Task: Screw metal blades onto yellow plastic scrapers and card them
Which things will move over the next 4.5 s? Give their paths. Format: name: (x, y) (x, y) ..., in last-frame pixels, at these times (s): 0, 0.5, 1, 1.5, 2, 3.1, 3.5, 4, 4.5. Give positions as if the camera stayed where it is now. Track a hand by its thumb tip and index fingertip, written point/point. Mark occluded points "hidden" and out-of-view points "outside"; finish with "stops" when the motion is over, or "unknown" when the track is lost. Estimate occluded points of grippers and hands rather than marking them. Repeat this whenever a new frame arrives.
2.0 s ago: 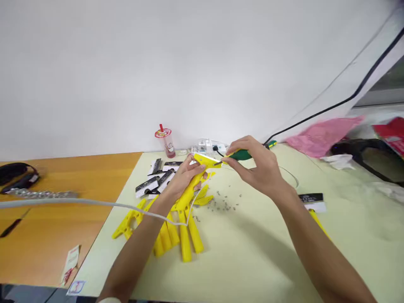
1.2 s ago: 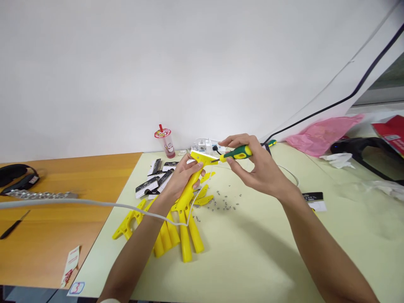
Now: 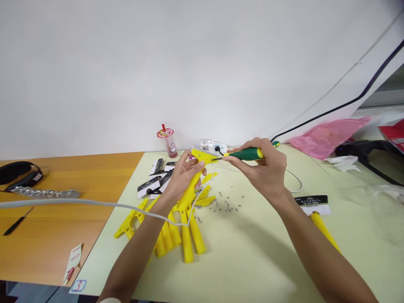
green and yellow screwdriver: (244, 155) (252, 158) (275, 175) (227, 171) (263, 153) (286, 149) (275, 149) (261, 199) (257, 216)
yellow scraper with metal blade: (195, 178) (200, 177) (201, 176) (216, 158) (254, 131) (272, 127) (259, 131) (250, 194) (248, 213)
plastic drink cup with red lid and straw: (169, 143) (169, 143) (169, 143) (169, 143) (169, 143) (243, 252) (260, 277) (235, 258) (219, 251)
left hand: (210, 162)/(199, 158) (214, 163)/(201, 161) (209, 159)/(199, 159) (203, 148)/(199, 150) unknown
right hand: (223, 159)/(240, 152) (227, 157)/(257, 159) (243, 169)/(254, 169) (204, 172)/(211, 172) (233, 147)/(237, 148) (254, 141)/(255, 146) (245, 144)/(250, 147) (244, 195)/(255, 200) (243, 211)/(254, 223)

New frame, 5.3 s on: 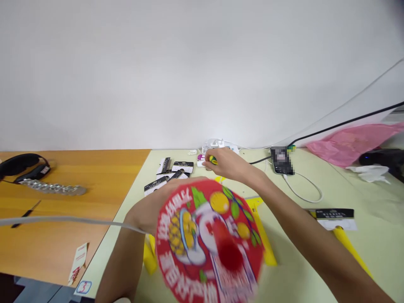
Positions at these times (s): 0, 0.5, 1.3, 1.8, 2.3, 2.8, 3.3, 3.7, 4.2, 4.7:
green and yellow screwdriver: (213, 160) (231, 156) (287, 142) (262, 166) (270, 190) (258, 202) (342, 154) (361, 139) (329, 143) (314, 145)
yellow scraper with metal blade: (261, 227) (261, 227) (261, 227) (261, 227) (261, 227) (261, 228) (308, 154) (358, 116) (325, 129) (301, 138)
plastic drink cup with red lid and straw: (171, 153) (159, 138) (171, 144) stops
black and white packaging card: (183, 167) (179, 164) (255, 125) (242, 167) (228, 159) (211, 149) (225, 159) (239, 173) (244, 174) (246, 171)
right hand: (202, 163)/(205, 165) (185, 172)/(186, 162) (252, 143)/(267, 128) (239, 172)/(248, 163) (249, 187)/(258, 190) (246, 208)/(254, 195) (292, 137)/(312, 129) (355, 98)/(352, 118) (312, 113)/(317, 122) (300, 116)/(294, 125)

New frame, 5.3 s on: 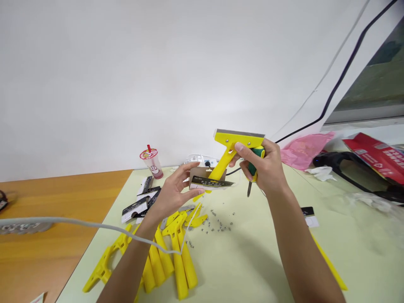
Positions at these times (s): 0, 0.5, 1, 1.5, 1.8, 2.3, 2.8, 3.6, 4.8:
green and yellow screwdriver: (255, 162) (250, 163) (247, 165) (257, 166) (258, 168) (236, 170) (229, 171) (232, 175) (228, 180)
yellow scraper with metal blade: (227, 157) (223, 155) (213, 160) (210, 165) (213, 165) (194, 175) (188, 179) (183, 181) (182, 191)
black and white packaging card: (210, 180) (210, 177) (197, 174) (189, 174) (190, 173) (192, 173) (196, 168) (184, 155) (186, 166)
left hand: (204, 191)/(200, 163) (206, 180)/(208, 177) (208, 191)/(202, 178) (201, 189)/(198, 178) (198, 185)/(192, 189) (205, 193)/(197, 186) (202, 180)/(197, 182) (184, 170)/(195, 174) (190, 182)/(186, 193)
right hand: (234, 145)/(235, 147) (231, 143)/(233, 145) (225, 148)/(232, 149) (229, 160)/(233, 161) (229, 163)/(230, 156) (208, 169)/(210, 168) (202, 170)/(207, 176) (207, 172)/(204, 162) (201, 181)/(198, 177)

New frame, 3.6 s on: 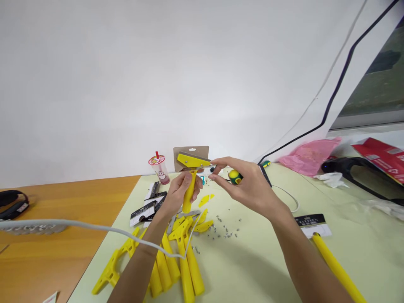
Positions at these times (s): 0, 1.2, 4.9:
green and yellow screwdriver: (235, 177) (231, 181) (197, 196)
yellow scraper with metal blade: (191, 181) (189, 191) (300, 256)
black and white packaging card: (191, 158) (193, 168) (290, 224)
left hand: (191, 173)/(201, 178) (196, 184)/(193, 194) unknown
right hand: (212, 175)/(209, 165) (206, 183)/(204, 179) (171, 194)/(192, 195)

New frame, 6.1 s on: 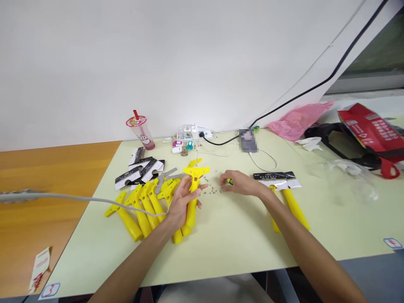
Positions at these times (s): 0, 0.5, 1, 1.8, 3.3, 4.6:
green and yellow screwdriver: (230, 181) (225, 175) (196, 157) (223, 156) (216, 168) (224, 176)
yellow plastic scraper handle: (193, 194) (186, 192) (177, 188) (183, 193) (191, 201) (188, 200)
small yellow clamp plate: (194, 162) (194, 162) (199, 161) (210, 158) (190, 173) (189, 176)
left hand: (204, 190)/(195, 178) (191, 178)/(184, 177) (179, 173)/(175, 175) (186, 176)/(188, 171) (199, 177)/(196, 182) (193, 179)/(189, 184)
right hand: (224, 189)/(223, 187) (219, 179)/(219, 182) (195, 166)/(193, 162) (216, 160)/(212, 160) (198, 173)/(204, 174) (226, 184)/(223, 184)

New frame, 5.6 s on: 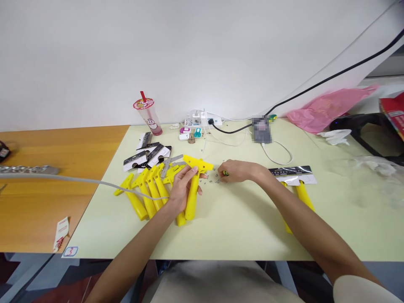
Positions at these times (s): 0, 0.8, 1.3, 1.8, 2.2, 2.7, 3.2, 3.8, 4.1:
green and yellow screwdriver: (225, 173) (224, 170) (223, 162) (220, 163) (227, 164) (222, 173) (223, 166) (220, 168) (222, 163)
yellow plastic scraper handle: (193, 187) (195, 188) (199, 195) (199, 197) (192, 190) (194, 189) stops
small yellow clamp plate: (198, 163) (200, 164) (210, 172) (213, 175) (200, 165) stops
left hand: (200, 167)/(196, 173) (202, 168)/(198, 173) (213, 176)/(212, 177) (217, 180)/(216, 180) (204, 168)/(201, 172) (206, 170)/(204, 172) stops
right hand: (224, 180)/(224, 181) (224, 177)/(220, 178) (210, 167)/(212, 167) (206, 171)/(209, 170) (221, 171)/(219, 173) (222, 181)/(218, 182) (221, 171)/(218, 173) (211, 171)/(209, 176) (211, 173)/(211, 169)

